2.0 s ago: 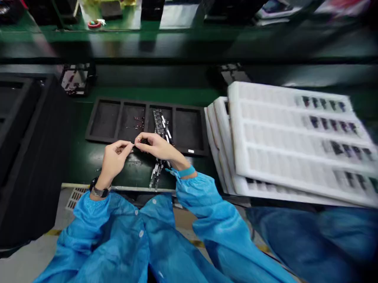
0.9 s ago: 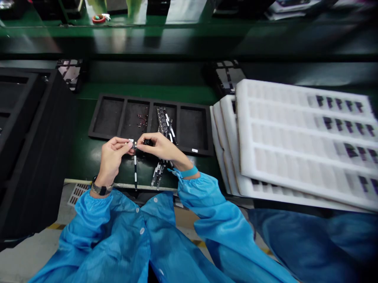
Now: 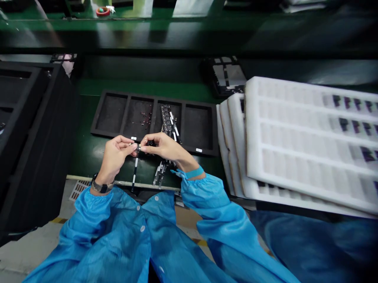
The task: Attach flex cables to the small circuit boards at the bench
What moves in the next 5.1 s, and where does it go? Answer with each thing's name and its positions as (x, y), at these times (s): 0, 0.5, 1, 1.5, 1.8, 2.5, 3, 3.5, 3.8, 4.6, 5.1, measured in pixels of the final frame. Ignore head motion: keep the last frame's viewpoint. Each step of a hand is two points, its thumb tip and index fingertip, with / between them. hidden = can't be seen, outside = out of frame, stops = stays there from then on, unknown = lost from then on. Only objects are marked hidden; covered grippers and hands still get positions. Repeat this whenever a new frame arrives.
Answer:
small circuit board with flex cable: (136, 162) (134, 161) (120, 154) (145, 173) (168, 190) (250, 251) (210, 150) (180, 74) (121, 116) (127, 133) (129, 133)
left hand: (142, 145)/(132, 143) (135, 143)/(127, 143) (109, 148)/(109, 138) (203, 200)/(202, 193) (210, 195)/(206, 189) (245, 209)/(242, 205) (227, 216)/(225, 205) (162, 98)/(167, 94) (119, 125)/(115, 123) (128, 140)/(123, 138) (130, 140)/(125, 139)
right hand: (139, 149)/(141, 150) (131, 145)/(139, 145) (134, 125)/(142, 127) (135, 123)/(134, 125) (141, 121)/(143, 122) (156, 115)/(157, 118) (153, 116)/(154, 120) unknown

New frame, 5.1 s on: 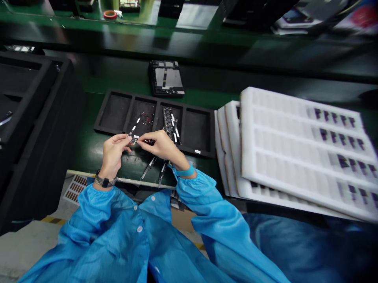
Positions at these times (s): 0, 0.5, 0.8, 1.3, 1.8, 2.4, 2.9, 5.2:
small circuit board with flex cable: (134, 130) (135, 130) (135, 130) (136, 126) (140, 24) (151, 65) hidden hidden
strip of circuit boards with flex cables: (168, 120) (168, 120) (168, 120) (168, 120) (167, 130) (166, 132) (130, 153) hidden
left hand: (134, 137)/(129, 136) (135, 138)/(130, 138) (136, 138)/(130, 137) (135, 134)/(130, 133) (142, 52)/(146, 47) (149, 93)/(148, 92) (153, 122)/(154, 118) unknown
right hand: (138, 143)/(135, 146) (138, 143)/(137, 146) (137, 141)/(137, 142) (139, 137)/(139, 138) (172, 110)/(170, 113) (169, 115)/(168, 115) (136, 158)/(133, 154) unknown

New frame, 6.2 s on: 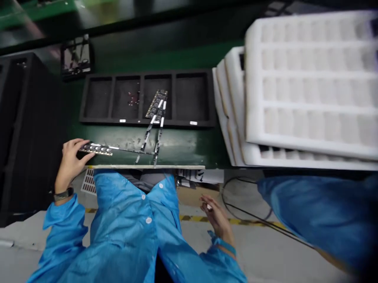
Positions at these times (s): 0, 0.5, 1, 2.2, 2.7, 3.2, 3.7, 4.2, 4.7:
small circuit board with flex cable: hidden hidden hidden (87, 143) (123, 141) (121, 138) (121, 141) (120, 142) (119, 138)
strip of circuit boards with flex cables: (96, 149) (107, 149) (115, 152) (111, 143) stops
left hand: (92, 151)/(90, 143) (92, 155)/(91, 150) (98, 154)/(99, 147) (87, 143)/(92, 133) (120, 125)/(122, 122) (122, 123)/(124, 122) (123, 126)/(124, 125) (124, 127)/(123, 126) (120, 123)/(119, 122)
right hand: (202, 194)/(204, 196) (178, 192)/(173, 193) (120, 141)/(125, 140) (129, 101)/(135, 106) (120, 127)/(125, 131) (122, 124)/(126, 129) (123, 127)/(126, 131) (122, 128)/(126, 132) (114, 123)/(122, 127)

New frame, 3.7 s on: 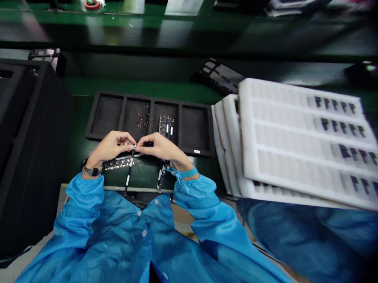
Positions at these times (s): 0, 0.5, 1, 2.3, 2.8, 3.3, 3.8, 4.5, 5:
small circuit board with flex cable: (131, 164) (131, 165) (131, 161) (121, 143) (121, 142) (119, 142) (119, 140) (121, 135) (118, 112)
left hand: (136, 148)/(135, 146) (137, 150)/(134, 148) (135, 147)/(131, 144) (115, 129)/(115, 125) (116, 130)/(115, 126) (111, 128)/(112, 122) (110, 127)/(110, 121) (110, 125)/(111, 119) (113, 123)/(108, 117)
right hand: (136, 150)/(137, 153) (135, 151)/(137, 154) (130, 147)/(134, 149) (135, 113)/(134, 115) (133, 114)/(135, 113) (133, 124)/(131, 120) (136, 131)/(138, 128) (136, 132)/(137, 133) (145, 123)/(147, 127)

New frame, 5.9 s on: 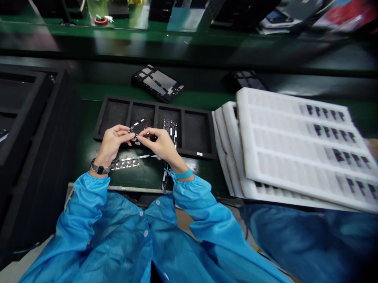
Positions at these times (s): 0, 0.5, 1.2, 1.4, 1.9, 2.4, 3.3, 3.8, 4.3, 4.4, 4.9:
small circuit board with flex cable: (135, 127) (137, 129) (126, 72) (149, 68) hidden hidden hidden hidden hidden hidden hidden
small circuit board with flex cable: hidden hidden hidden hidden hidden hidden (114, 166) (126, 151) (146, 145) (145, 146) (143, 148)
left hand: (137, 135)/(129, 131) (139, 137)/(131, 133) (123, 82)/(127, 71) (150, 79)/(150, 80) (135, 83)/(138, 79) (111, 167)/(113, 159) (114, 166)/(111, 168) (124, 152)/(126, 143) (145, 137)/(146, 135) stops
right hand: (136, 137)/(137, 141) (137, 139)/(139, 142) (189, 121)/(187, 114) (185, 117)/(186, 116) (185, 115)/(183, 118) (178, 122)/(178, 124) (130, 174)/(120, 175) (146, 149)/(147, 152) (148, 142)/(148, 144) (147, 142)/(147, 144) (145, 143)/(145, 148)

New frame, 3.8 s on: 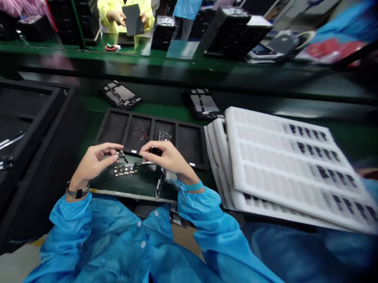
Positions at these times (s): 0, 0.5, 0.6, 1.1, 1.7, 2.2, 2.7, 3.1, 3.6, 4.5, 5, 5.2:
small circuit board with flex cable: (122, 156) (141, 153) (141, 153) (139, 155) (138, 157) (137, 158) (138, 159) (140, 155) (123, 126) (125, 127) (137, 133) (136, 134)
left hand: (121, 156)/(123, 148) (141, 145)/(142, 143) (140, 146)/(142, 144) (139, 145)/(142, 144) (139, 147)/(143, 146) (140, 149)/(143, 150) (141, 151)/(143, 151) (140, 147)/(140, 145) (109, 125)/(110, 118) (128, 136)/(123, 132) (137, 143)/(133, 139) (138, 143)/(133, 140)
right hand: (140, 154)/(141, 158) (144, 149)/(143, 152) (143, 149)/(143, 151) (141, 150)/(141, 155) (141, 150)/(142, 157) (141, 153)/(143, 158) (140, 154)/(142, 157) (144, 145)/(142, 148) (140, 139)/(140, 138) (137, 144)/(138, 146) (136, 146)/(137, 149) (136, 146)/(137, 149)

